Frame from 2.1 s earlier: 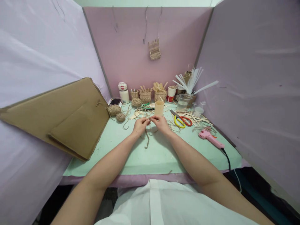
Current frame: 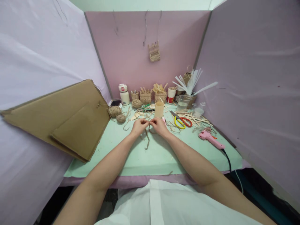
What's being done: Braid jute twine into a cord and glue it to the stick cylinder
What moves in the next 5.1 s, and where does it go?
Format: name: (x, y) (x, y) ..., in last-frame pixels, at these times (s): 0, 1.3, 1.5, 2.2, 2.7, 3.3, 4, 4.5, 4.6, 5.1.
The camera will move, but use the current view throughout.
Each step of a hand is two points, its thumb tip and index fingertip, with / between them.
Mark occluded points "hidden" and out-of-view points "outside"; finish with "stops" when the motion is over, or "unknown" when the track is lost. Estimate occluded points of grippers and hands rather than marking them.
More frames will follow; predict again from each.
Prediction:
left hand: (149, 123)/(149, 124) (152, 122)/(150, 123) (152, 123)/(150, 124) (155, 125)/(153, 125) (153, 122)/(152, 122) stops
right hand: (150, 122)/(150, 124) (150, 118)/(151, 120) (151, 118)/(151, 120) (156, 114)/(157, 115) (151, 117)/(149, 120) (156, 118)/(156, 121) (158, 116)/(157, 114) (151, 120)/(151, 120) (153, 119)/(152, 120) (153, 118)/(154, 118)

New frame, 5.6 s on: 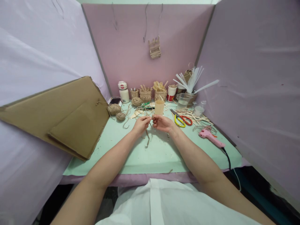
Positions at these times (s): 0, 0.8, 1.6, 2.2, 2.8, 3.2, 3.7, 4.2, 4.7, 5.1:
right hand: (153, 117)/(154, 117) (155, 119)/(154, 120) (152, 118)/(152, 121) (151, 119)/(151, 121) (150, 120)/(149, 121) (150, 120)/(148, 119) (152, 118)/(151, 118) (151, 116)/(150, 118) (150, 117)/(150, 118) (152, 116)/(153, 116)

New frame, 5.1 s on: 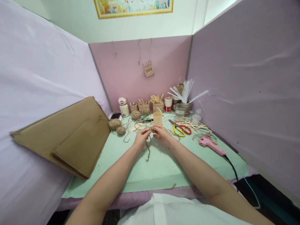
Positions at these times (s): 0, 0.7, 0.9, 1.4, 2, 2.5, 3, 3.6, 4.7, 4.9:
jute twine braid: (150, 133) (154, 133) (151, 132) (151, 132) (151, 132) (141, 127) (142, 131) (142, 130) (150, 131) (151, 132)
left hand: (152, 130)/(151, 131) (157, 131)/(156, 133) (152, 128)/(154, 130) (153, 130)/(153, 131) (152, 130)/(153, 131) (138, 123)/(140, 123) (129, 121)/(130, 121) (121, 121)/(121, 119) (150, 131)/(152, 132) (151, 131)/(153, 131)
right hand: (151, 128)/(152, 128) (158, 122)/(159, 124) (158, 120)/(157, 123) (152, 127)/(151, 130) (156, 124)/(156, 125) (166, 116)/(164, 121) (178, 111)/(173, 116) (183, 110)/(178, 115) (152, 127)/(153, 129) (152, 126)/(154, 129)

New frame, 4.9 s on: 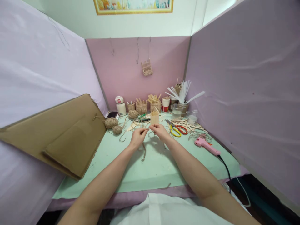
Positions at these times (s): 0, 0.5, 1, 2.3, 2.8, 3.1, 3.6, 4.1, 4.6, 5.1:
right hand: (149, 126)/(150, 129) (148, 127)/(149, 129) (148, 128)/(148, 130) (148, 128)/(147, 131) (147, 129)/(146, 130) (149, 128)/(149, 130) (157, 123)/(156, 125) (154, 121)/(152, 121) (153, 124)/(153, 127) (156, 124)/(156, 123)

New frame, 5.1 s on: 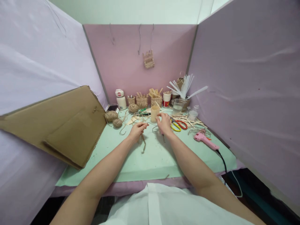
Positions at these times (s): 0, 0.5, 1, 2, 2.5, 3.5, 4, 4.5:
right hand: (156, 118)/(156, 117) (149, 122)/(149, 123) (148, 123)/(148, 125) (150, 123)/(149, 124) (148, 124)/(149, 127) (147, 124)/(147, 122) (147, 124)/(148, 125) (148, 124)/(147, 126)

